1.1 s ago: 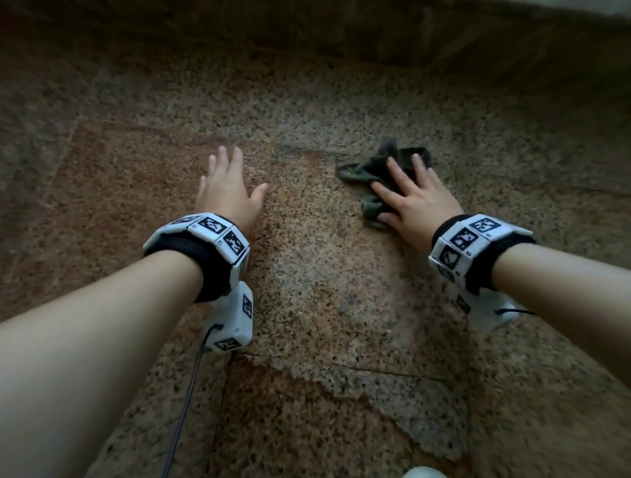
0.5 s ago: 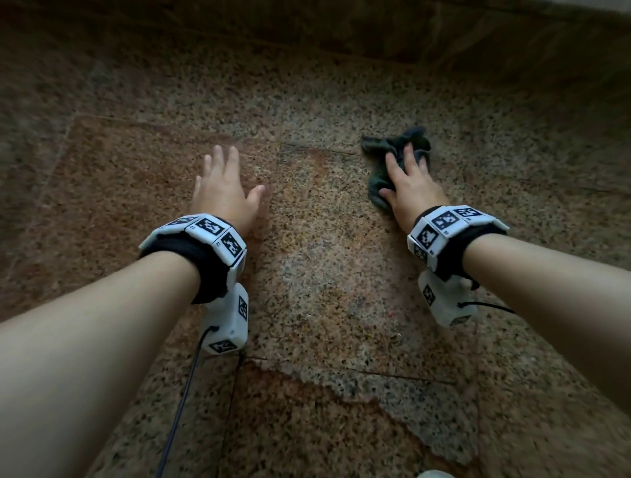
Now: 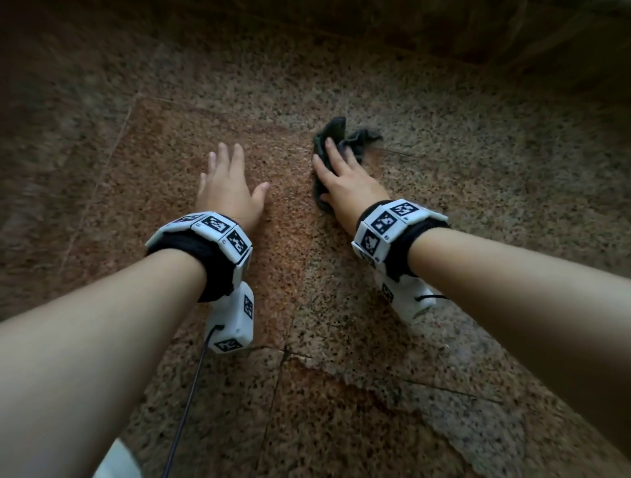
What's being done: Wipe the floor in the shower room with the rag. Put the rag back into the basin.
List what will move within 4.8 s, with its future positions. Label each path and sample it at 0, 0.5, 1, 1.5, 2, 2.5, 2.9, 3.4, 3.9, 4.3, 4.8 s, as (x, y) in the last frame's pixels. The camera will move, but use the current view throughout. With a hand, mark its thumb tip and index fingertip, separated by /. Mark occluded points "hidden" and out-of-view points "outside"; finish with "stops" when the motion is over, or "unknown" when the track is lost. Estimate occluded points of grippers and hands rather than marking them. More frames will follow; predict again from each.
dark green rag: (340, 153) (322, 162) (385, 143) outside hidden hidden hidden hidden hidden hidden hidden
left hand: (265, 180)/(232, 139) (274, 176)/(244, 135) (310, 137)/(279, 86) outside unknown
right hand: (323, 191)/(315, 150) (340, 201)/(315, 176) (412, 167)/(381, 154) unknown

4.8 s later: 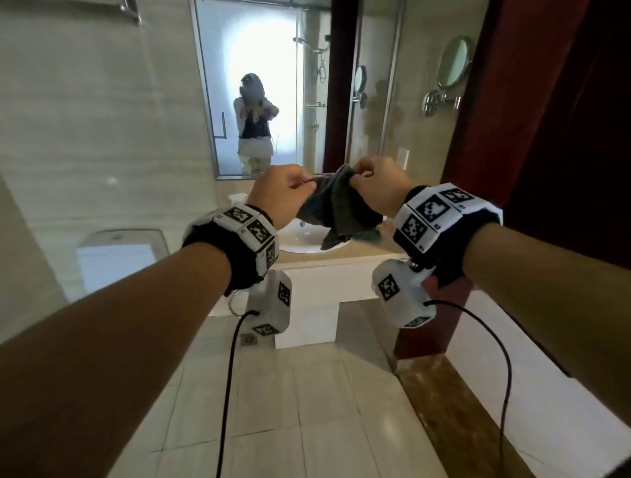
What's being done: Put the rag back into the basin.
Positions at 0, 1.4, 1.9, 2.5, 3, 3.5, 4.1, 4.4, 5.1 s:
dark green rag: (338, 206) (231, 218) (233, 219) (245, 231) (249, 257) (247, 266) (248, 262) (250, 258) (260, 257)
left hand: (312, 181)/(316, 184) (215, 199)/(217, 200) (212, 204)/(212, 207) (221, 229)/(223, 229) (222, 254)/(221, 258) (221, 267)/(214, 276) (229, 270)/(228, 276) (227, 259)/(227, 259) (247, 255)/(243, 261)
right hand: (352, 174)/(345, 176) (227, 202)/(228, 208) (244, 212)/(242, 213) (263, 222)/(262, 226) (263, 244)/(262, 248) (257, 249)/(256, 249) (269, 246)/(271, 249) (272, 246)/(273, 250) (275, 249)/(278, 251)

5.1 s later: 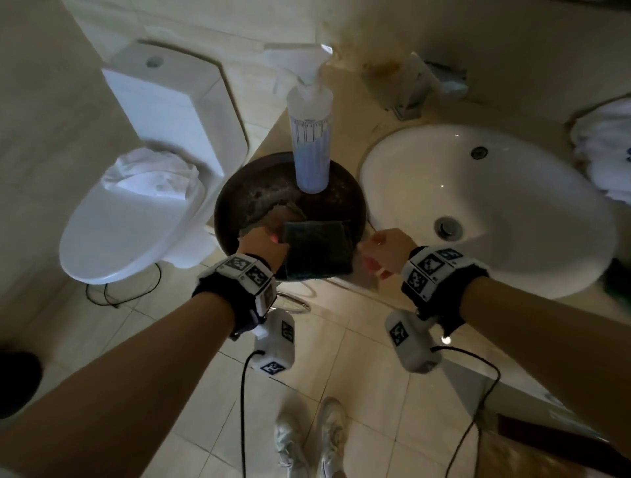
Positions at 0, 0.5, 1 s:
dark green rag: (317, 248) (317, 247) (270, 203)
left hand: (284, 240)/(275, 241) (295, 237)/(287, 237) (244, 206)/(239, 205)
right hand: (358, 245)/(362, 258) (338, 255)/(346, 261) (301, 194)/(313, 198)

